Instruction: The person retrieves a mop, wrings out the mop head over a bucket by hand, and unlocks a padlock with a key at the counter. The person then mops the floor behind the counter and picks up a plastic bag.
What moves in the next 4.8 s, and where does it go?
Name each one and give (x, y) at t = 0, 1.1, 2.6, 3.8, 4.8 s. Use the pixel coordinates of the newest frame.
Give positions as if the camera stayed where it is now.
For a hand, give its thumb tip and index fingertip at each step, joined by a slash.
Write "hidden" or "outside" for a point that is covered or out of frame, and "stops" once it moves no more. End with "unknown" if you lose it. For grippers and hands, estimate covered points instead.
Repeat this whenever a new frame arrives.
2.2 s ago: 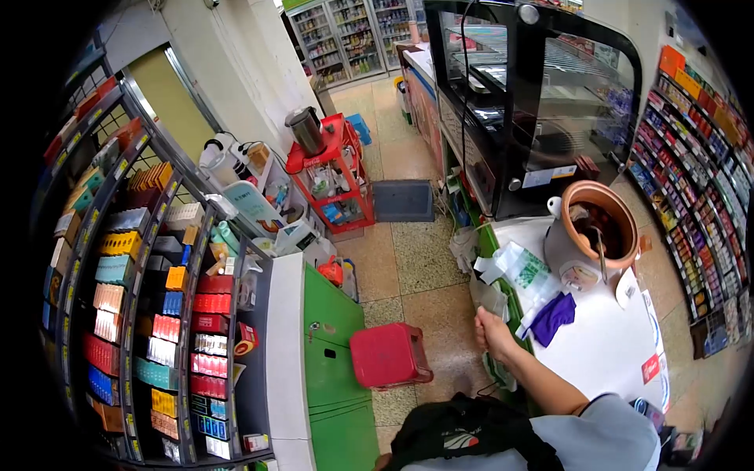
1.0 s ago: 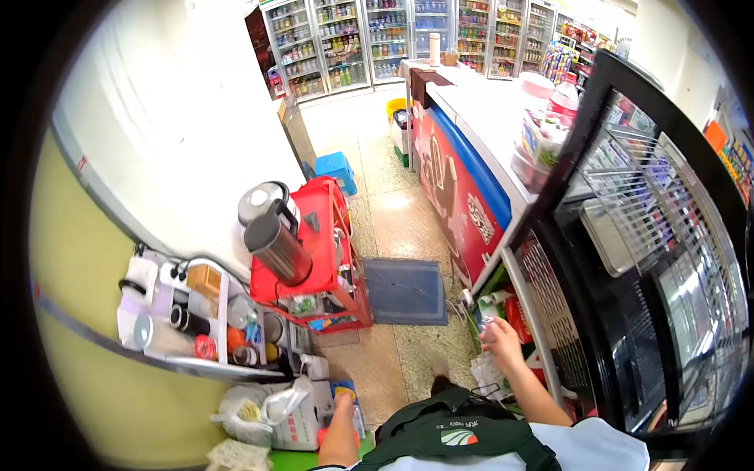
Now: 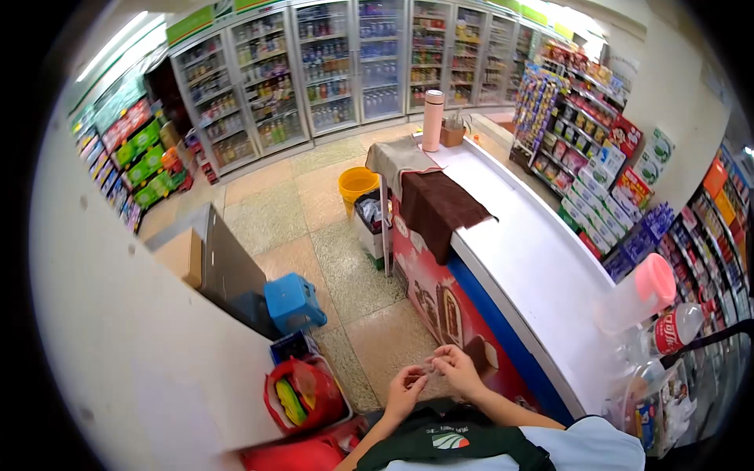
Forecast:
left hand: (425, 377)/(420, 366) (361, 177)/(360, 178) (374, 224)/(374, 225) outside outside
right hand: (436, 361)/(437, 354) (393, 149)/(396, 150) (383, 150)/(389, 146) outside outside

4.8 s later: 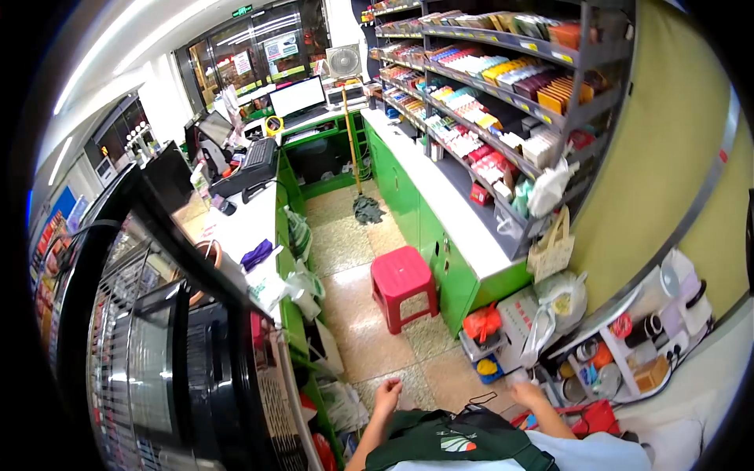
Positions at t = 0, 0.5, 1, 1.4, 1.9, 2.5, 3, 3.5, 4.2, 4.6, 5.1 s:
mop with bamboo handle: (355, 162) (355, 162) (355, 162) (355, 162) (355, 162) (355, 162) (355, 162) (355, 162) (363, 161) (367, 163) (370, 201)
left hand: (401, 383)/(399, 382) (357, 288)/(355, 288) (313, 268)/(314, 269) (296, 239)/(297, 240) (292, 229)/(293, 229) (315, 168)/(315, 169) (330, 143)/(331, 144) (330, 111)/(331, 111) (346, 102)/(343, 103) (346, 104)/(345, 105) (344, 130)/(345, 128)
right hand: (510, 393)/(512, 389) (480, 355)/(482, 360) (383, 216)/(383, 219) (417, 273)/(419, 278) (344, 210)/(346, 213) (370, 171)/(372, 174) (374, 187)/(375, 191) (355, 140)/(356, 142) (355, 151)/(355, 153) (356, 162)/(358, 163) (349, 105)/(351, 108)

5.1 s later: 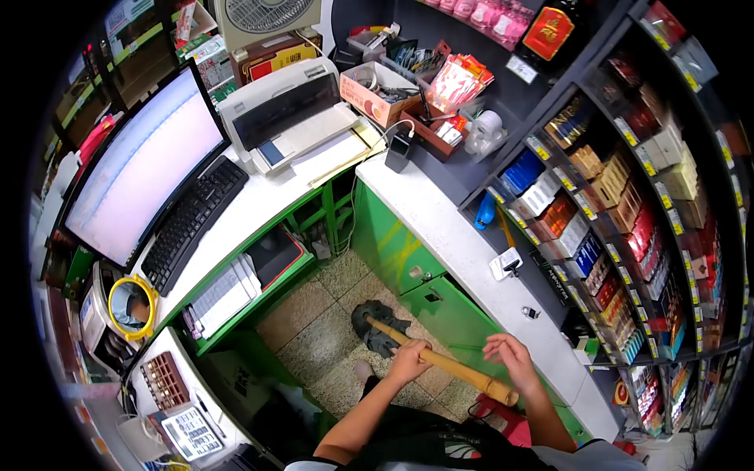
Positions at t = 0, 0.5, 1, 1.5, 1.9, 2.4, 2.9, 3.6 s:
mop with bamboo handle: (406, 343) (487, 411) (502, 423) (467, 386) (446, 361) (484, 420) (450, 405) (355, 403)
left hand: (431, 361)/(427, 351) (497, 423)/(494, 417) (528, 465)/(528, 459) (482, 426)/(484, 422) (453, 378)/(456, 374) (517, 451)/(517, 447) (491, 445)/(489, 443) (398, 394)/(393, 394)
right hand: (496, 349)/(488, 342) (562, 467)/(561, 453) outside (520, 462)/(523, 457) (503, 417)/(503, 407) (566, 467)/(570, 462) (537, 470)/(543, 468) (472, 405)/(463, 396)

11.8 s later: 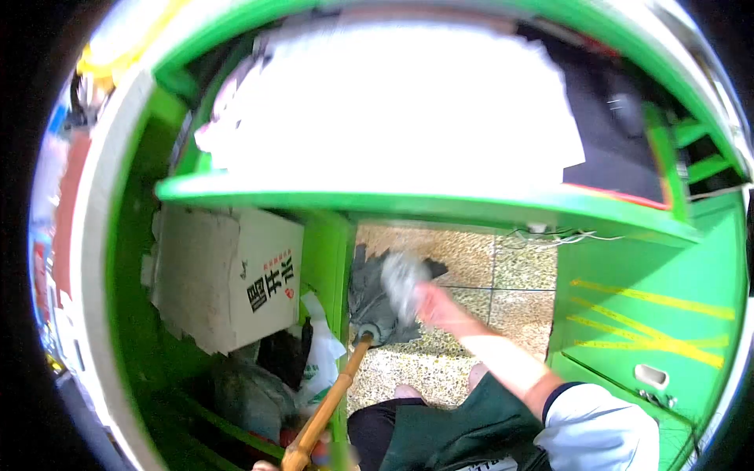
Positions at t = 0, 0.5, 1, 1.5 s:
mop with bamboo handle: (336, 394) outside hidden outside
crumpled clear plastic bag: (403, 285) (557, 439) outside outside
right hand: (415, 296)/(406, 300) (570, 432)/(560, 436) outside unknown

